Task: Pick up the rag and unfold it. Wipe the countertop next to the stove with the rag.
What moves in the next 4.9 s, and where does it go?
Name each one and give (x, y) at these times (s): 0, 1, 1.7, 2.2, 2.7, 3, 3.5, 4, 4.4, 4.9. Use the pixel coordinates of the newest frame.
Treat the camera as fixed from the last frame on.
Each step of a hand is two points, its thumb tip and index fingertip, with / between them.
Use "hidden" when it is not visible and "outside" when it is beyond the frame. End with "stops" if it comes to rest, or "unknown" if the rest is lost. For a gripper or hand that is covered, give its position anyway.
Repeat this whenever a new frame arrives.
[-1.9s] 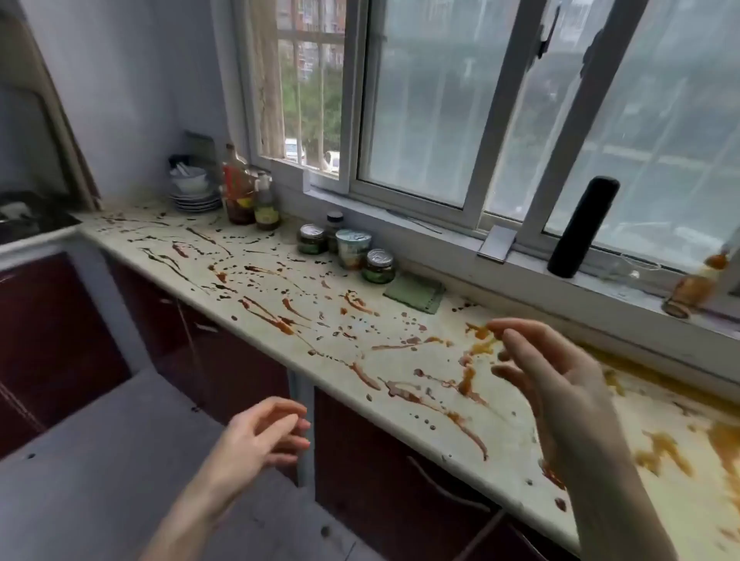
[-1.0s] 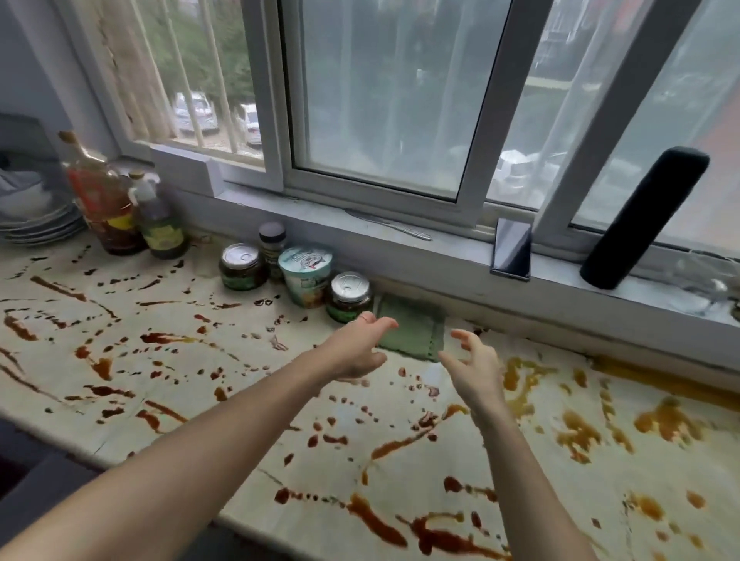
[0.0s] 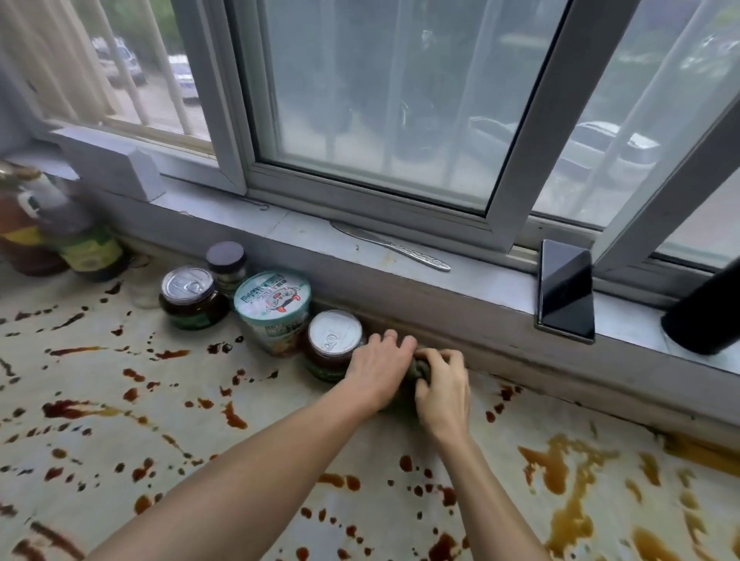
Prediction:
green rag: (410, 379) outside outside outside outside outside outside outside outside outside
left hand: (389, 364)/(404, 340) outside outside outside outside outside outside outside outside outside
right hand: (424, 377)/(419, 350) outside outside outside outside outside outside outside outside outside

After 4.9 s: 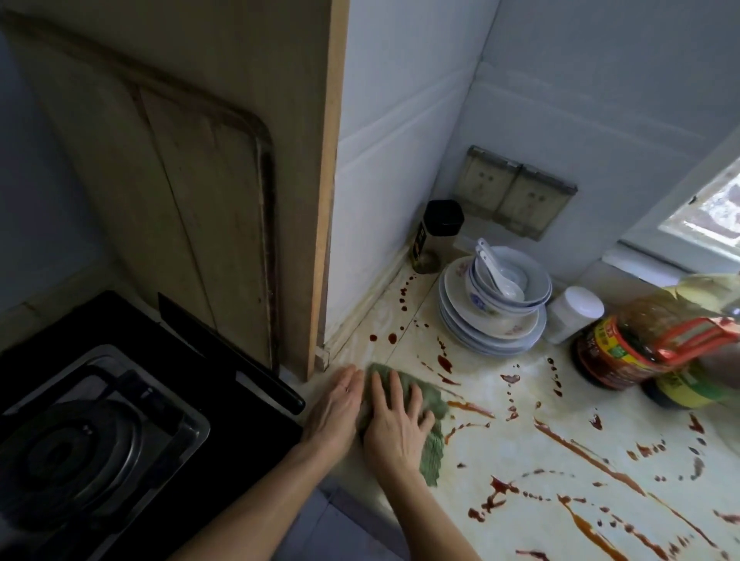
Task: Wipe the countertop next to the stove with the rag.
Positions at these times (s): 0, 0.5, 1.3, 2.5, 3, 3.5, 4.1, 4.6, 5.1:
green rag: (402, 421) (396, 404) (404, 370) (416, 295) (416, 305) (415, 324) (433, 359) (454, 369) (444, 416)
left hand: (346, 391)/(360, 353) (351, 393)/(356, 357) (366, 370)/(371, 336) (372, 321)/(383, 311) (375, 326)/(383, 314) (374, 330)/(382, 312) (370, 332)/(381, 319) stops
right hand: (368, 410)/(377, 366) (380, 398)/(392, 359) (371, 368)/(382, 332) (410, 300)/(417, 269) (402, 304)/(409, 279) (393, 323)/(397, 290) (416, 344)/(414, 321) (443, 361)/(444, 330) (430, 403)/(419, 375)

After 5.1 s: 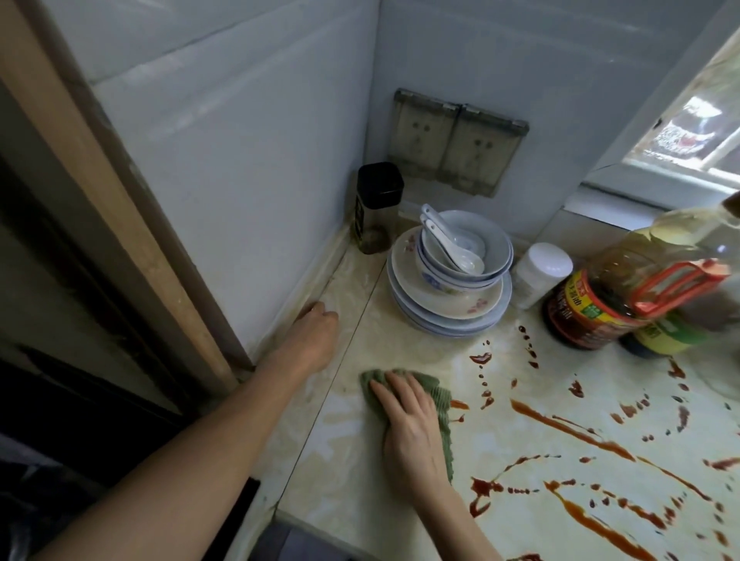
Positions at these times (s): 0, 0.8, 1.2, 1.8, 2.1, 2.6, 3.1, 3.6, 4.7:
green rag: (410, 420) (399, 407) (391, 502) (452, 515) (437, 517) (509, 548) (521, 529) (496, 469) (496, 422)
left hand: (315, 332)/(329, 324) (326, 379)/(353, 345) (330, 396)/(361, 364) (334, 418)/(365, 393) (352, 422)/(379, 391) (363, 424)/(395, 400) (366, 421)/(396, 383) (372, 423)/(395, 386) (397, 395)/(404, 383)
right hand: (394, 407)/(377, 376) (374, 400)/(354, 374) (363, 507)/(337, 476) (427, 514)/(411, 464) (417, 519)/(390, 460) (451, 521)/(460, 467) (473, 496)/(479, 453) (453, 445)/(461, 402) (453, 395)/(468, 364)

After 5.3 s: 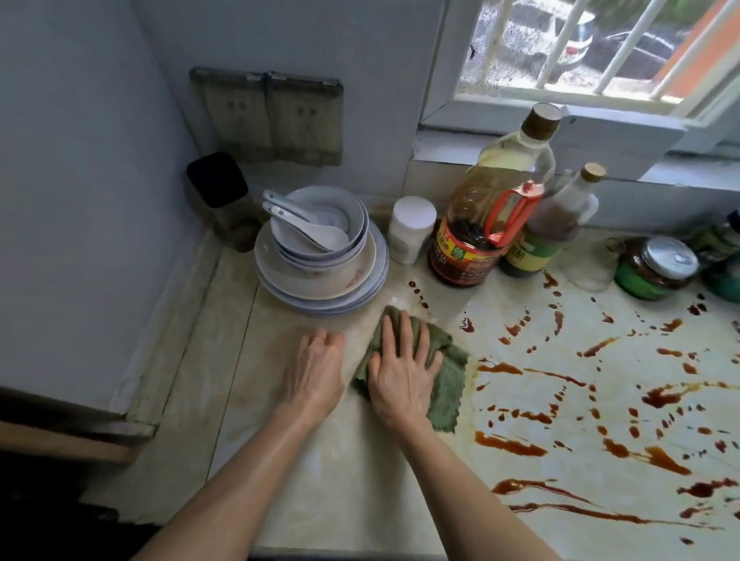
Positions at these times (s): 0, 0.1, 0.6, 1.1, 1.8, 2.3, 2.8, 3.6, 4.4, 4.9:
green rag: (412, 369) (409, 345) (440, 346) (459, 354) (453, 394) (445, 425) (455, 439) (516, 493) (583, 493) (594, 485)
left hand: (327, 359)/(337, 342) (324, 356)/(336, 342) (337, 344)/(346, 333) (348, 344)/(354, 335) (363, 358)/(372, 348) (367, 377)/(380, 359) (358, 389)/(374, 370) (406, 431)/(419, 392) (412, 439)/(431, 385) (413, 437)/(431, 385)
right hand: (375, 352)/(391, 315) (373, 330)/(384, 296) (421, 315)/(446, 301) (448, 324)/(465, 302) (432, 375)/(433, 334) (421, 398)/(432, 352) (433, 420)/(428, 375) (481, 499)/(460, 453) (541, 479)/(524, 435) (558, 469)/(543, 427)

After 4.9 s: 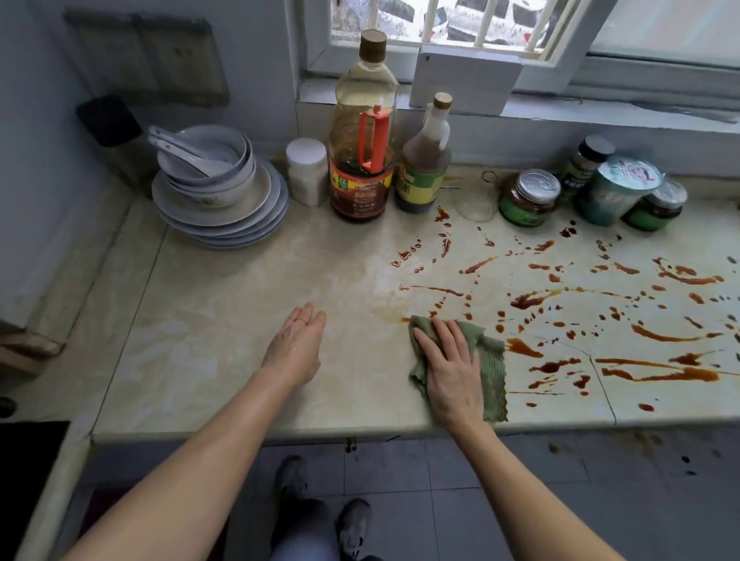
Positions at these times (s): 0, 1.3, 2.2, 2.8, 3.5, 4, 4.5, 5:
green rag: (458, 368) (397, 316) (424, 277) (437, 272) (446, 238) (447, 248) (441, 283) (428, 327)
left hand: (302, 340)/(321, 299) (325, 299)/(334, 273) (338, 280)/(341, 267) (367, 268)/(379, 246) (384, 235)/(396, 218) (385, 241)/(397, 223) (385, 243)/(396, 227) (379, 253)/(398, 222)
right hand: (430, 359)/(420, 328) (365, 304)/(363, 281) (400, 254)/(407, 234) (421, 247)/(429, 226) (433, 218)/(440, 197) (430, 228)/(435, 205) (420, 265)/(415, 238) (404, 317)/(394, 287)

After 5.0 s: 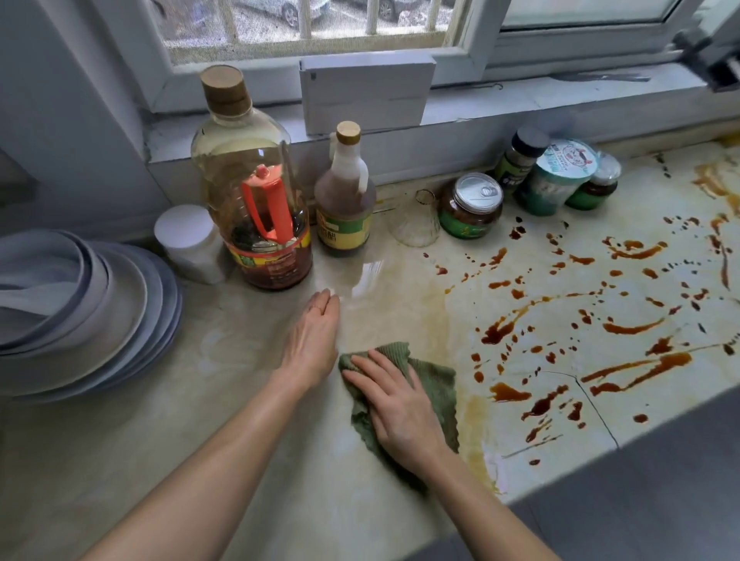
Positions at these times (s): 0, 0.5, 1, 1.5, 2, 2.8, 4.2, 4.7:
green rag: (402, 408) (416, 421) (447, 432) (460, 470) (506, 450) (533, 403) (469, 367) (455, 334)
left hand: (320, 328)/(332, 281) (347, 362)/(352, 312) (362, 389)/(366, 340) (375, 414)/(377, 369) (393, 417)/(395, 365) (405, 414)/(405, 364) (373, 361)/(377, 325) (376, 322)/(377, 287)
right hand: (371, 402)/(349, 367) (385, 417)/(361, 389) (419, 433)/(390, 411) (422, 521)/(395, 490) (471, 485)/(442, 456) (499, 405)/(476, 380) (430, 366)/(419, 327) (420, 327)/(410, 294)

